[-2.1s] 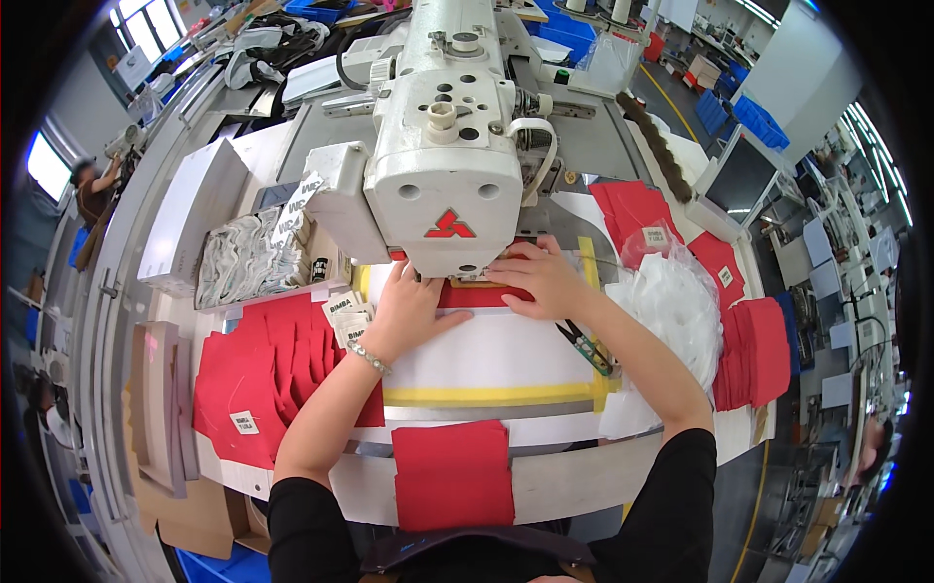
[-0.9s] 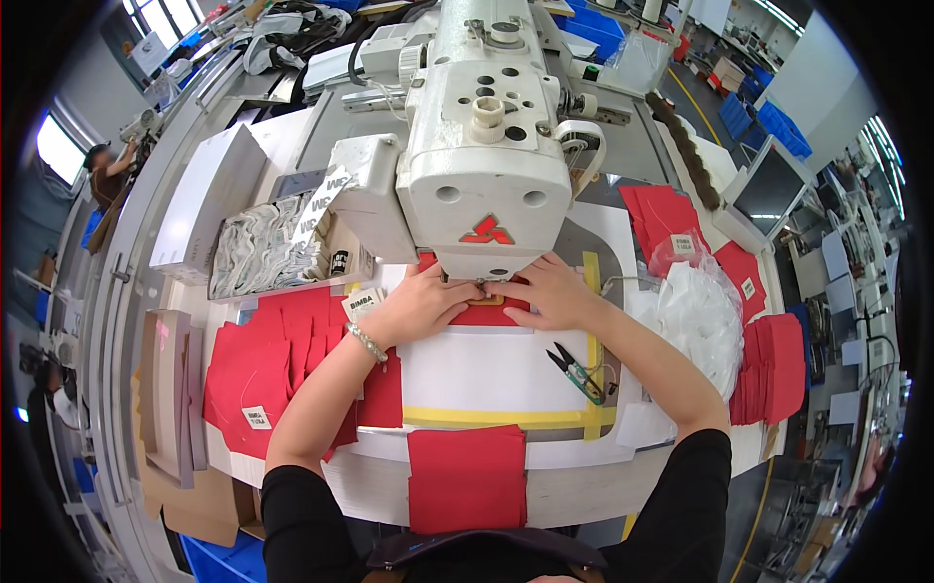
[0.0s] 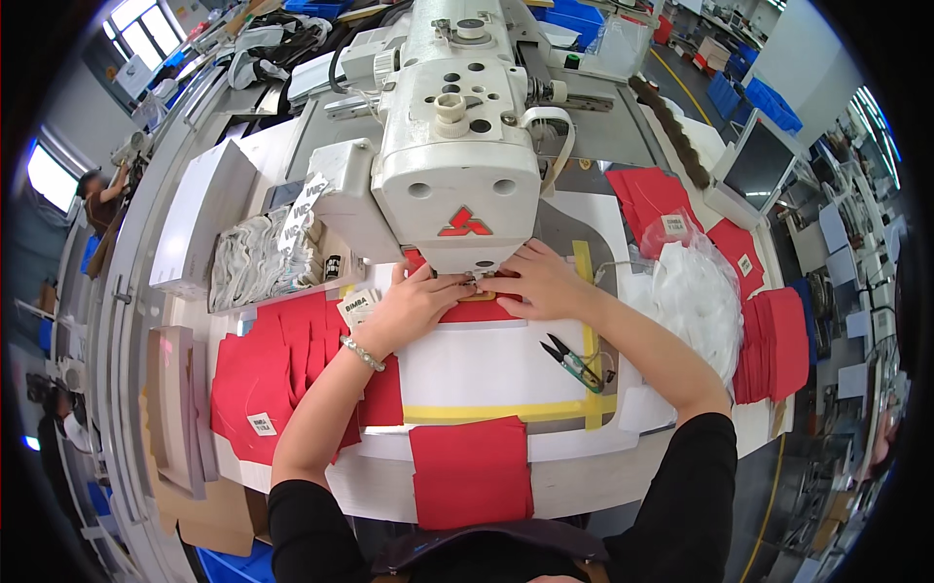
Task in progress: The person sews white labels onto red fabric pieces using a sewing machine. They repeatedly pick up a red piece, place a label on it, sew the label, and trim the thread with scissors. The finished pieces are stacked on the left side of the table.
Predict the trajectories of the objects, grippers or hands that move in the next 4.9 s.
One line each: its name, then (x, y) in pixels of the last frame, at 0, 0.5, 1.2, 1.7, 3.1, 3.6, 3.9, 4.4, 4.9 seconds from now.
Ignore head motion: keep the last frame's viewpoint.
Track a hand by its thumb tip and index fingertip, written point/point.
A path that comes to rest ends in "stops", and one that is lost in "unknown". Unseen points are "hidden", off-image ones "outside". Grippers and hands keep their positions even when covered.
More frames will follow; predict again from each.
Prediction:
red fabric piece with white label: (473, 302) (468, 279) (460, 282) (492, 284) (471, 388) (467, 396) (463, 398) (470, 401) (358, 322)
green and black thread snips: (574, 364) (574, 364) (574, 364) (574, 364) (587, 365) (563, 356) (508, 343) (500, 351) (533, 334)
left hand: (450, 303)/(468, 292) (439, 287)/(459, 274) (418, 299)/(415, 275) (445, 317)/(446, 298) (479, 443)/(480, 438) (483, 458)/(489, 448) (477, 460)/(486, 449) (481, 463)/(491, 453) (293, 350)/(306, 338)
right hand: (500, 302)/(484, 288) (512, 277)/(511, 270) (521, 302)/(516, 296) (550, 306)/(542, 305) (587, 370)/(600, 347) (557, 344)/(567, 332) (514, 338)/(499, 310) (508, 341)/(489, 331) (536, 331)/(525, 308)

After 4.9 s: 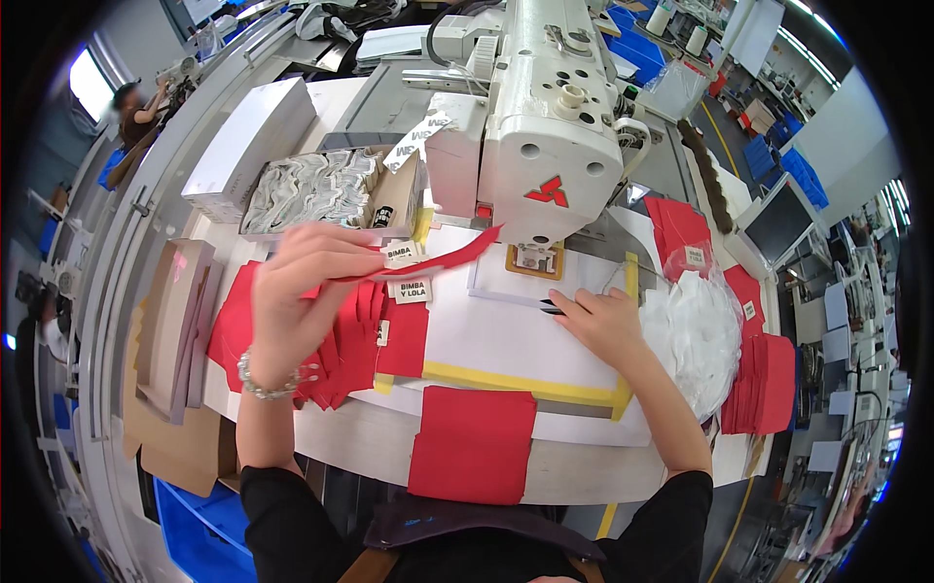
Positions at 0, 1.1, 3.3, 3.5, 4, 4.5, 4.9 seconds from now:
red fabric piece with white label: (416, 264) (282, 323) stops
green and black thread snips: (572, 310) (629, 342) stops
thin white backing sheet: hidden hidden (561, 352) (566, 345) (552, 305) (541, 292) (536, 277)
left hand: (352, 270)/(374, 259) (449, 356)/(456, 346) (530, 348)/(533, 345) (534, 346)/(535, 341) (537, 310)/(537, 295) (519, 329)/(534, 305) (515, 326)/(530, 296)
right hand: (560, 321)/(556, 296) (645, 361)/(651, 348) (602, 390)/(605, 379) (582, 377)/(586, 363) (562, 320)/(567, 315) (560, 311)/(556, 301) (544, 318)/(547, 288)

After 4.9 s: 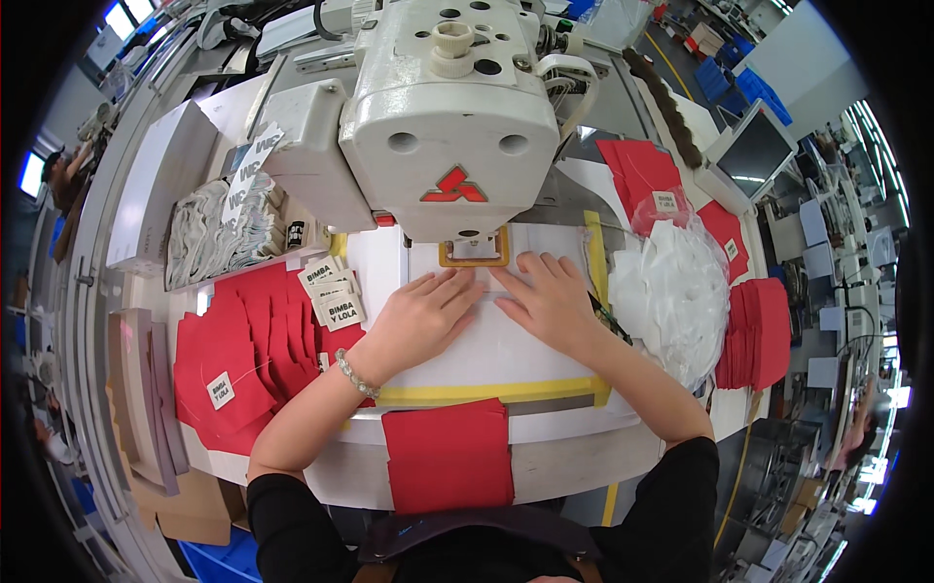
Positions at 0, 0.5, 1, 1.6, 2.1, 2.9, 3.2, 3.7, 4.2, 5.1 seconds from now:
thin white backing sheet: (479, 268) (479, 253) (477, 252) (475, 249) (475, 249) (475, 249) (475, 249) hidden hidden hidden
red fabric piece: (448, 456) (448, 456) (448, 456) (452, 457) (468, 459) (570, 279) (539, 260) (470, 256) stops
left hand: (468, 321)/(479, 286) (497, 315)/(491, 254) (504, 309)/(495, 250) (451, 434)/(456, 429) (456, 439)/(472, 430) (508, 319)/(524, 304) (478, 302)/(492, 285) (432, 287)/(428, 264) (429, 310)/(414, 285) (425, 309)/(416, 290)
right hand: (501, 304)/(497, 271) (504, 294)/(505, 268) (507, 294)/(503, 265) (570, 363)/(569, 328) (537, 455)/(533, 443) (592, 303)/(603, 246) (567, 277)/(581, 212) (525, 289)/(511, 272) (523, 295)/(514, 276) (528, 299)/(515, 280)

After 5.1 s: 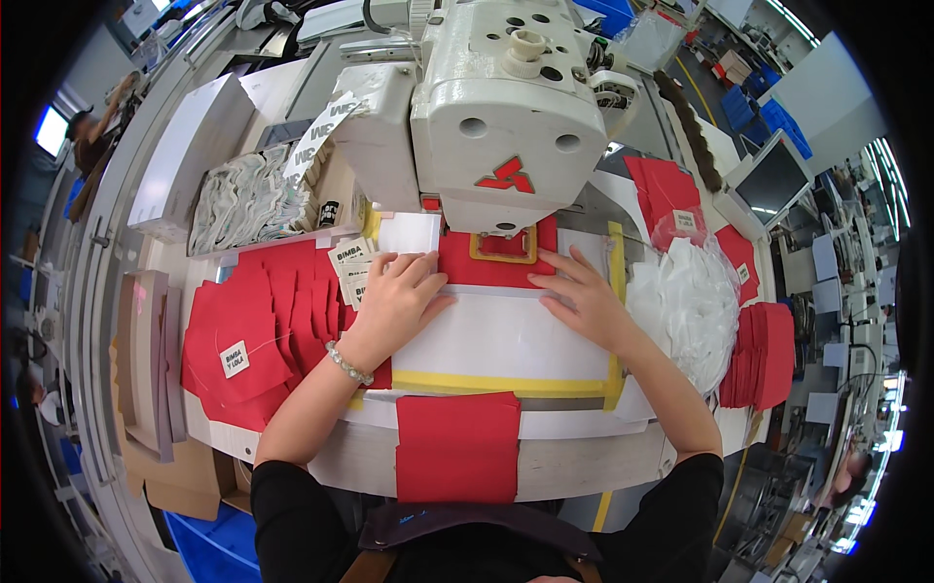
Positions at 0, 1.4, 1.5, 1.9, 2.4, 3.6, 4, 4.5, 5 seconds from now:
white Bimba y Lola label: (360, 293) (360, 293) (360, 293) (368, 290) (369, 289) (493, 263) (501, 246) stops
left hand: (447, 300)/(440, 281) (427, 298)/(443, 276) (427, 299)/(442, 277) (375, 301)/(374, 273) (370, 305)/(362, 286) (479, 289)/(481, 259) (494, 314)/(493, 260) (495, 310)/(496, 263) (469, 299)/(460, 282)
right hand: (547, 300)/(536, 281) (570, 312)/(549, 286) (569, 313)/(548, 286) (571, 309)/(550, 285) (568, 307)/(549, 284) (505, 258)/(506, 250) (509, 234)/(508, 226) stops

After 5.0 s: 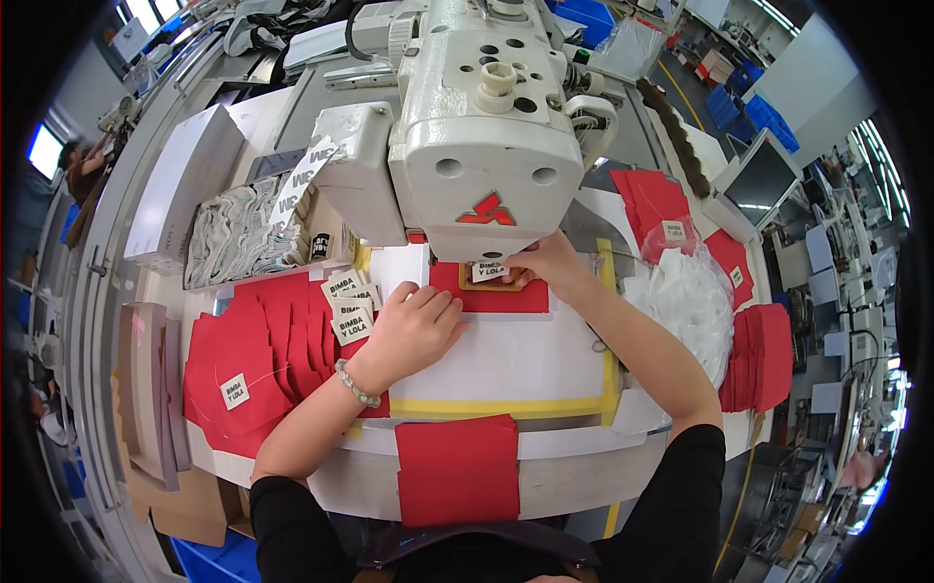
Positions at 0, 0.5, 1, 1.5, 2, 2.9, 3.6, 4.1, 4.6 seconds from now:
left hand: (462, 325)/(453, 308) (476, 332)/(478, 287) (477, 328)/(476, 279) (475, 321)/(472, 280) (475, 320)/(471, 281) (470, 318)/(448, 256) (472, 318)/(451, 255) (470, 321)/(451, 259) (465, 297)/(447, 250)
right hand: (500, 256)/(502, 254) (496, 256)/(501, 257) (498, 262)/(504, 259) (504, 268)/(505, 259) (518, 305)/(506, 283) (506, 305)/(486, 281) (515, 302)/(491, 281) (511, 303)/(491, 284) (509, 284)/(490, 262)

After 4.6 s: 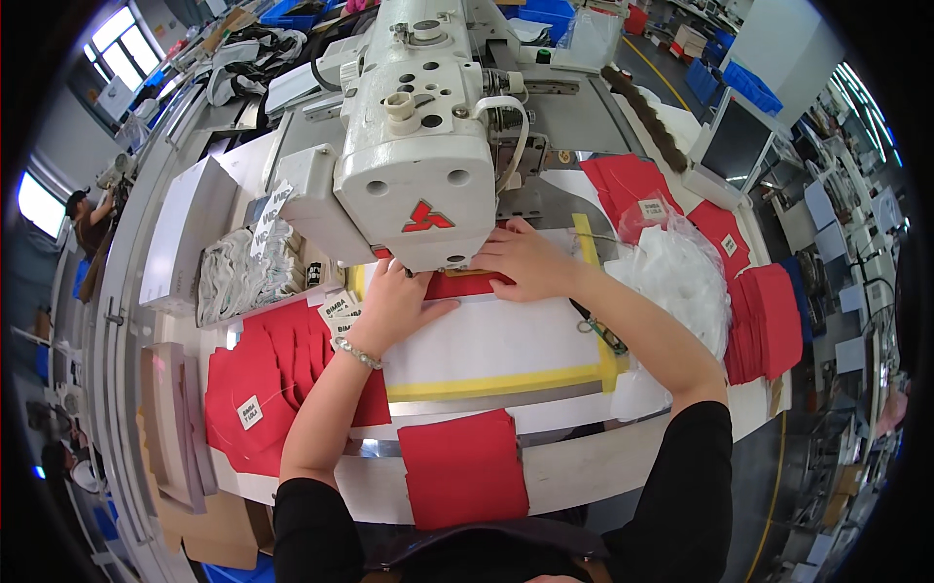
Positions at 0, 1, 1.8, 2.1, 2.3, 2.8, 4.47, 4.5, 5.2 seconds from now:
red fabric piece: (460, 280) (449, 293) (458, 295) (458, 296) (453, 295) (456, 298) (451, 281) (451, 282) (473, 285)
left hand: (453, 304)/(432, 262) (429, 319)/(429, 289) (439, 302)/(455, 290) (441, 302)/(458, 288) (436, 301)/(441, 288) (442, 304)/(451, 288) (426, 292)/(435, 278) (425, 293)/(434, 278) (430, 317)/(429, 297)
right hand: (495, 287)/(473, 269) (518, 296)/(493, 285) (488, 302)/(468, 280) (488, 300)/(468, 277) (488, 298)/(467, 277) (487, 300)/(466, 279) (487, 266)/(494, 255) (488, 266)/(494, 255) (526, 302)/(518, 294)

